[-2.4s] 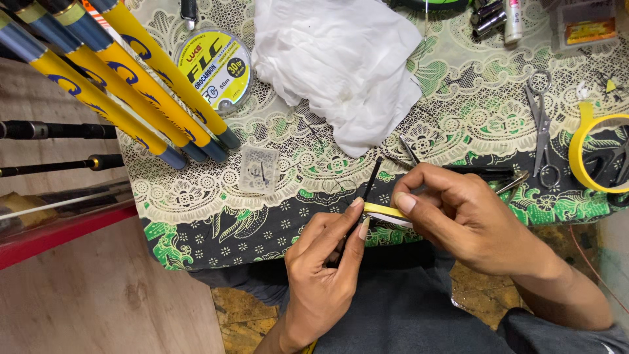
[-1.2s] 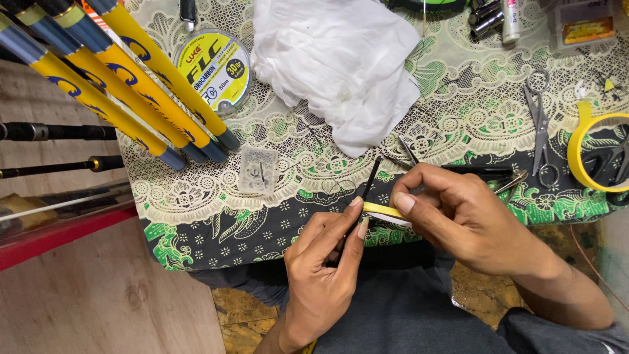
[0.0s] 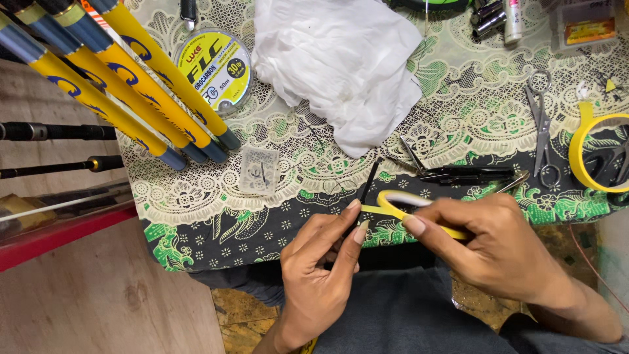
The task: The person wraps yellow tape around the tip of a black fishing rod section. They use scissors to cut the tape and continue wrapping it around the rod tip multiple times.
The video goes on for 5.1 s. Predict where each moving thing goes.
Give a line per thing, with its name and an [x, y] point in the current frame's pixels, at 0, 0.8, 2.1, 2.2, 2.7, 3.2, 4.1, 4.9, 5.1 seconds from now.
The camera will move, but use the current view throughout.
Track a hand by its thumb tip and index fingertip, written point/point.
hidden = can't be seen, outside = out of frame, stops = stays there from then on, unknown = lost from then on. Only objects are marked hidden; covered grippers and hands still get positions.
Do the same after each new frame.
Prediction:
yellow and black telescopic fishing rod: [339, 258] [339, 275] [334, 282] [334, 281] [332, 283] [334, 278] [344, 281] [348, 268] [344, 268]
thin yellow tape roll: [423, 214] [418, 208] [397, 216] [396, 215] [379, 218] [379, 166] [377, 228] [381, 194] [381, 195]
left hand: [364, 235]/[360, 210] [350, 248]/[361, 217] [350, 243]/[376, 244] [353, 246]/[371, 239] [367, 248]/[359, 242] [340, 300]/[338, 295] [363, 267]/[363, 270] [364, 288]/[347, 283] [379, 257]/[366, 250]
right hand: [413, 228]/[412, 238] [404, 226]/[444, 255] [385, 237]/[432, 263] [384, 237]/[426, 264] [371, 228]/[355, 207] [384, 173]/[377, 174] [371, 244]/[357, 243] [386, 204]/[372, 205] [380, 206]/[369, 207]

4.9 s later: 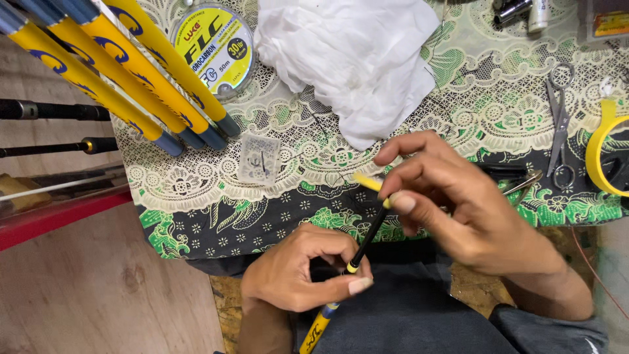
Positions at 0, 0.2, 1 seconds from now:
yellow and black telescopic fishing rod: [351, 269] [347, 269] [330, 279]
thin yellow tape roll: [391, 193] [391, 195] [408, 202]
left hand: [367, 291]/[349, 283] [385, 259]/[371, 250] [351, 234]/[366, 244]
right hand: [397, 204]/[380, 204] [390, 206]/[377, 206] [392, 224]/[418, 245]

